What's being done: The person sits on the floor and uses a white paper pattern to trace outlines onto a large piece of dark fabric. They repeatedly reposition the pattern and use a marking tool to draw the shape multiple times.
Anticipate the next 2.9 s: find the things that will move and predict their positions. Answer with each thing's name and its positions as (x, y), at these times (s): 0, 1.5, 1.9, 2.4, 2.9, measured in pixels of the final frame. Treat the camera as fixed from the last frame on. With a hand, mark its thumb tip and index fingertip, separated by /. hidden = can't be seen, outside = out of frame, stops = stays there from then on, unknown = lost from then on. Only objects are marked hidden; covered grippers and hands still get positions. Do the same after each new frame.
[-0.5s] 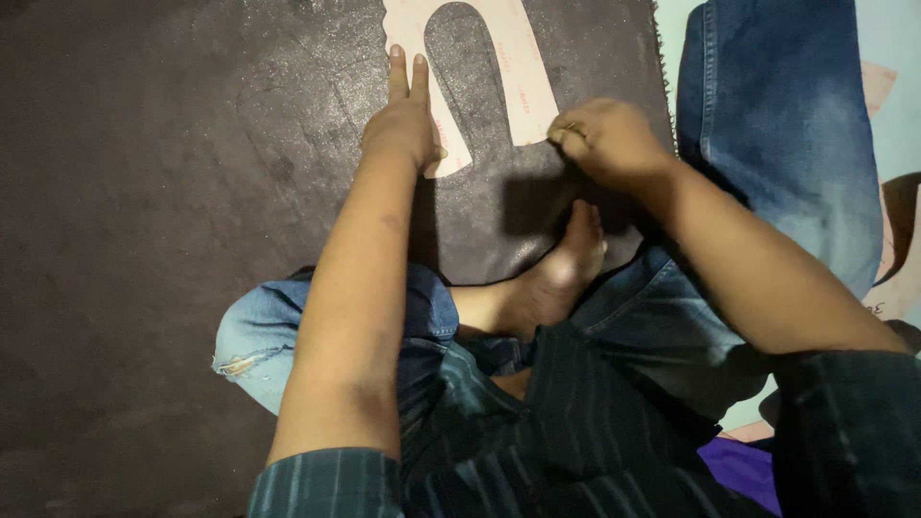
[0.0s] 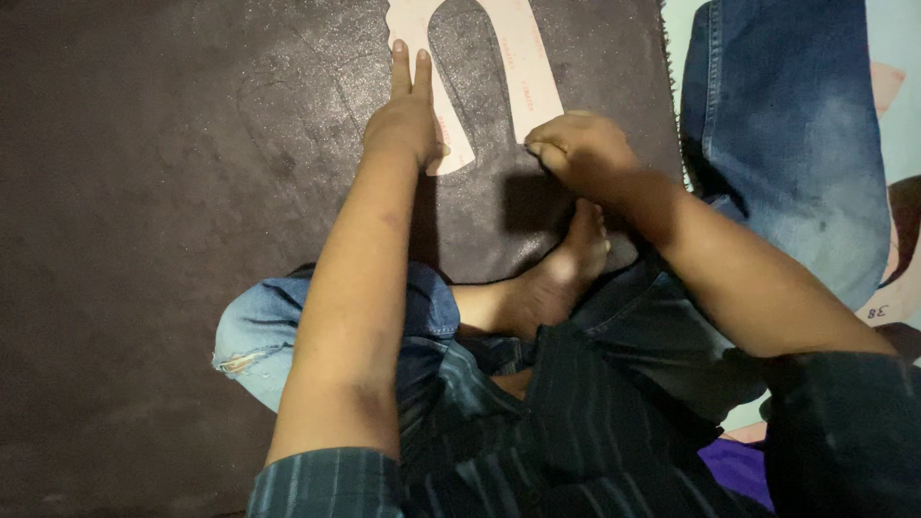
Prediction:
small marking tool: (538, 141) (582, 120) (554, 135) (528, 122) (521, 101)
right hand: (539, 147)/(532, 141) (580, 118)/(576, 116) (554, 140)/(545, 137) (523, 126)/(520, 127) (523, 106)/(520, 107)

